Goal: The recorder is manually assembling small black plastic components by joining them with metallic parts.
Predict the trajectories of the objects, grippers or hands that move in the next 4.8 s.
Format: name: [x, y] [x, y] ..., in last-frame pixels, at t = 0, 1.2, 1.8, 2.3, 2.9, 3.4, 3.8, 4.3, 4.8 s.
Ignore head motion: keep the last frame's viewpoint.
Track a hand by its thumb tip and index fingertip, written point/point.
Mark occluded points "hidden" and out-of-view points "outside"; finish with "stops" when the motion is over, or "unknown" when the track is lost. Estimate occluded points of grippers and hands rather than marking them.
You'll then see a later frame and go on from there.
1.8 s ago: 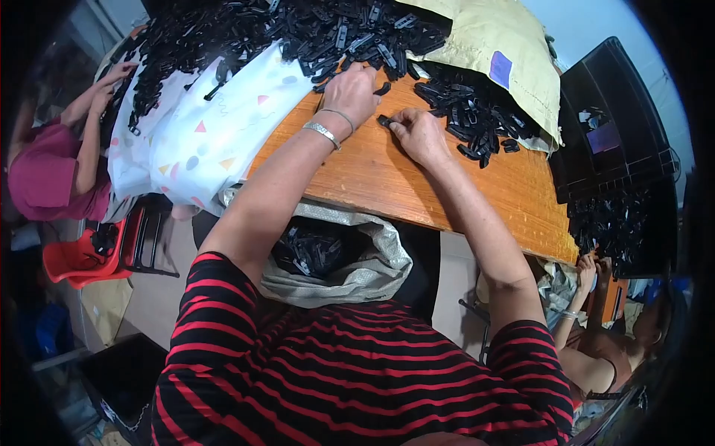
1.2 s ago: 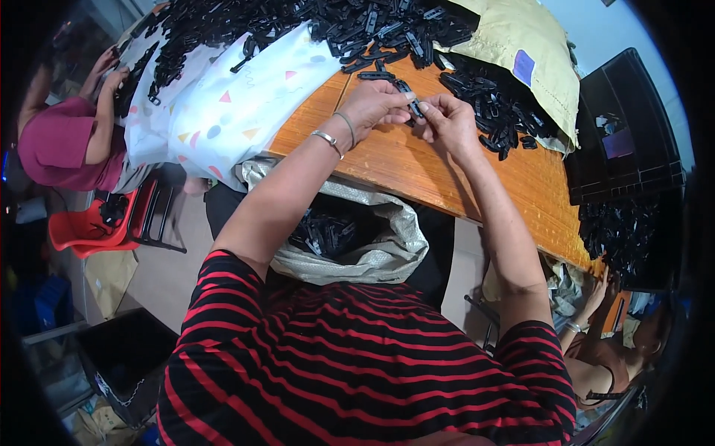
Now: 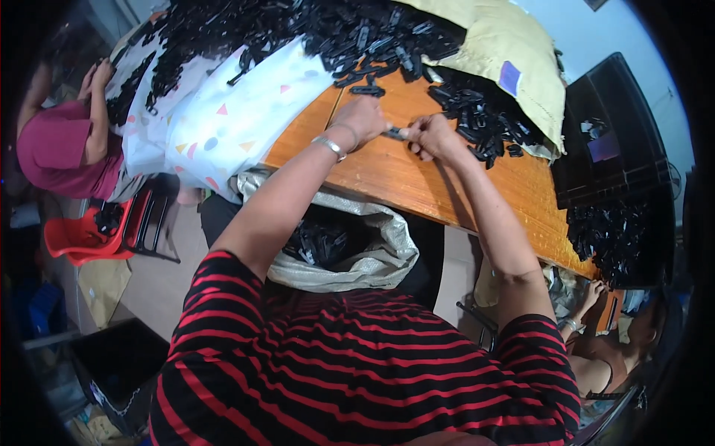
black clip with metal insert: [366, 90] [378, 99] [399, 121] [398, 128] [394, 133] [358, 211] hidden hidden hidden
black plastic clip cover: hidden [388, 135] [393, 132] [393, 134] [392, 137] [358, 213] hidden hidden hidden
black clip with metal insert: hidden [377, 89] [377, 89] [377, 89] [377, 89] [377, 89] [380, 96] [376, 98] [388, 103]
black plastic clip cover: hidden hidden hidden hidden hidden hidden [437, 94] [409, 115] [390, 131]
left hand: [387, 126]/[375, 124] [372, 113]/[363, 104] [397, 104]/[391, 102] [390, 117]/[381, 116] [388, 124]/[374, 122] [367, 140]/[363, 138] [371, 91]/[380, 85] [369, 101]/[369, 95] [385, 103]/[387, 95]
right hand: [401, 130]/[410, 138] [400, 144]/[406, 140] [409, 119]/[406, 126] [405, 126]/[409, 134] [400, 129]/[407, 137] [379, 179]/[389, 185] [441, 97]/[445, 92] [408, 124]/[417, 114] [405, 116]/[405, 116]

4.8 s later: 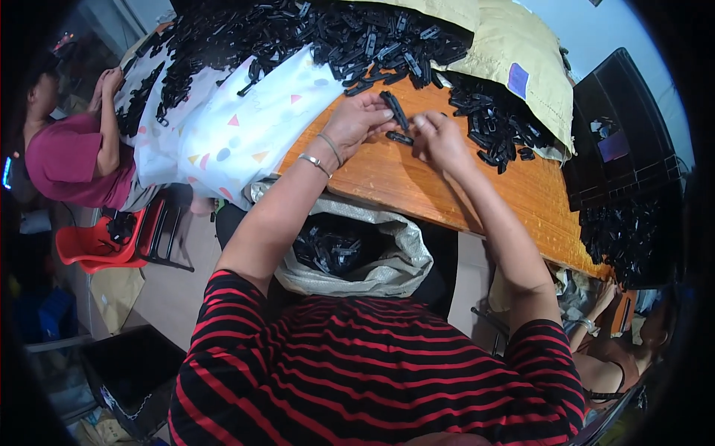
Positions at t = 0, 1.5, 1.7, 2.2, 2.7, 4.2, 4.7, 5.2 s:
black clip with metal insert: [395, 110] [402, 135] [386, 175] hidden hidden hidden hidden hidden
black plastic clip cover: [399, 138] [401, 140] [386, 178] hidden hidden hidden hidden hidden
black plastic clip cover: hidden [433, 116] [433, 116] [437, 111] [403, 134] [398, 134] [404, 140] [397, 138]
black clip with metal insert: hidden hidden hidden hidden [368, 113] [403, 144] [423, 144] [399, 132]
left hand: [392, 110]/[393, 102] [395, 128]/[384, 128] [379, 160]/[369, 157] [359, 93]/[355, 85] [364, 108]/[358, 103] [390, 124]/[381, 122] [392, 134]/[393, 131] [386, 126]/[389, 123]
right hand: [413, 122]/[412, 122] [404, 130]/[417, 138] [393, 169]/[405, 175] [427, 110]/[438, 114] [412, 140]/[415, 130] [413, 142]/[419, 148] [434, 142]/[438, 150] [412, 130]/[415, 136]

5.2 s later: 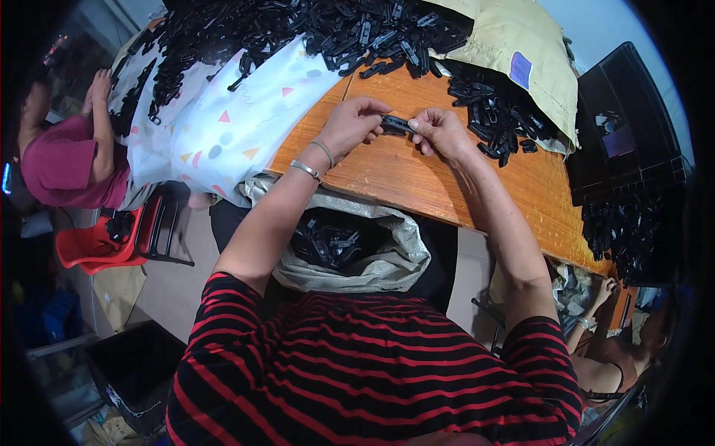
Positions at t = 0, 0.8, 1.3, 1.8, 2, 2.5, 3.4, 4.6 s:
bunch of black plastic covers: hidden hidden [496, 129] [475, 114] [463, 103] [450, 97] [424, 85] [421, 80]
bunch of black clips: hidden hidden [408, 55] [408, 55] [408, 55] [401, 48] [374, 79] [380, 79]
left hand: [382, 117]/[386, 114] [382, 122]/[374, 122] [336, 157]/[334, 163] [336, 161]/[332, 163] [343, 153]/[340, 153] [423, 75]/[427, 59] [354, 97]/[360, 76] [358, 120]/[358, 97]
right hand: [409, 120]/[413, 126] [396, 122]/[408, 130] [442, 170]/[448, 172] [460, 130]/[491, 107] [455, 121]/[481, 101] unknown

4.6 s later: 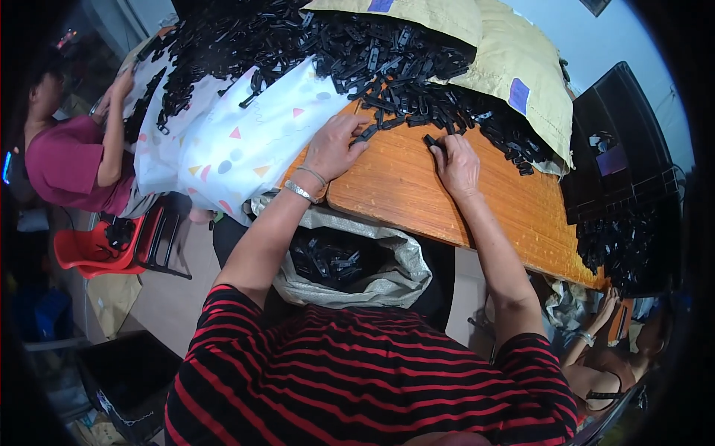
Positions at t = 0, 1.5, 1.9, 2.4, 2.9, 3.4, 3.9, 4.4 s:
black clip with metal insert: [366, 133] [365, 142] [366, 147] [389, 158] [391, 162] [391, 160] [389, 173] [376, 183]
black plastic clip cover: [432, 143] [419, 163] [388, 164] [385, 167] [389, 168] [389, 164] [389, 176] [376, 187]
left hand: [364, 143]/[366, 121] [358, 145]/[356, 137] [359, 148]/[356, 141] [381, 148]/[377, 150] [384, 154]/[374, 154] [383, 153]/[370, 154] [385, 176]/[375, 167] [373, 189]/[370, 179]
right hand: [435, 147]/[443, 143] [430, 166]/[431, 151] [389, 174]/[396, 159] [399, 154]/[403, 160] [398, 157]/[405, 164] [396, 157]/[409, 162] [398, 173]/[410, 176] [386, 187]/[395, 178]

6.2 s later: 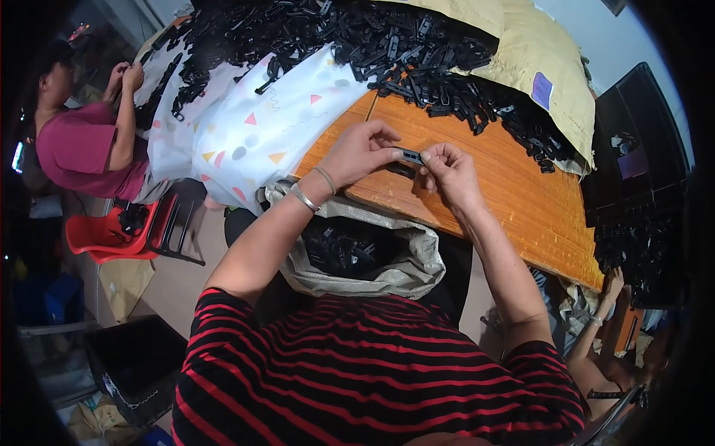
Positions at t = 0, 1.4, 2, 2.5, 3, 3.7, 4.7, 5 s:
black clip with metal insert: hidden hidden [397, 104] [399, 113] [395, 127] [405, 153] hidden hidden
black plastic clip cover: hidden hidden [433, 117] [446, 108] [400, 158] [401, 159] hidden hidden
left hand: [400, 153]/[399, 134] [371, 138]/[371, 130] [393, 106]/[393, 96] [393, 117]/[391, 106] [388, 134]/[384, 121] [397, 144]/[391, 142] [387, 135]/[379, 129] [389, 115]/[381, 107]
right hand: [423, 151]/[423, 156] [423, 158]/[427, 154] [435, 125]/[439, 113] [435, 114]/[448, 105] [406, 166]/[419, 153] [414, 148]/[420, 158] [408, 183]/[420, 184] [438, 131]/[449, 125]

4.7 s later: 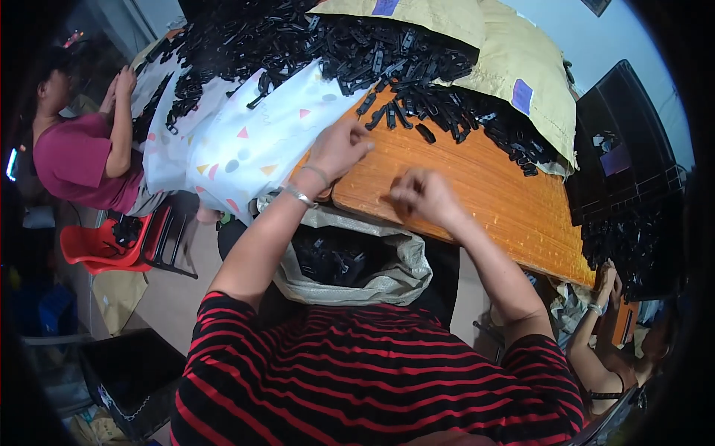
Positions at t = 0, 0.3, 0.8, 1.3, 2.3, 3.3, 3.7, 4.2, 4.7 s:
black clip with metal insert: [377, 116] [378, 115] [375, 144] [386, 148] [387, 164] hidden hidden hidden hidden
black plastic clip cover: [426, 133] [423, 132] [402, 164] [385, 166] [386, 168] hidden hidden hidden hidden
black clip with metal insert: [391, 116] [391, 116] [391, 116] [391, 116] [391, 116] [394, 116] [393, 130] [389, 143] [398, 151]
black plastic clip cover: hidden hidden hidden hidden hidden [431, 107] [414, 163] [396, 163] [394, 159]
left hand: [372, 147]/[364, 141] [374, 127]/[366, 120] [361, 146]/[356, 143] [372, 150]/[368, 151] [379, 156]/[368, 155] [388, 123]/[382, 122] [391, 136]/[387, 129] [378, 140]/[374, 137] [391, 137]/[387, 141]
right hand: [393, 191]/[406, 192] [421, 141]/[432, 135] [411, 161]/[409, 153] [395, 155]/[405, 152] [394, 161]/[405, 168] [426, 117]/[434, 107] [410, 161]/[419, 154] [404, 172]/[406, 158] [410, 150]/[411, 154]

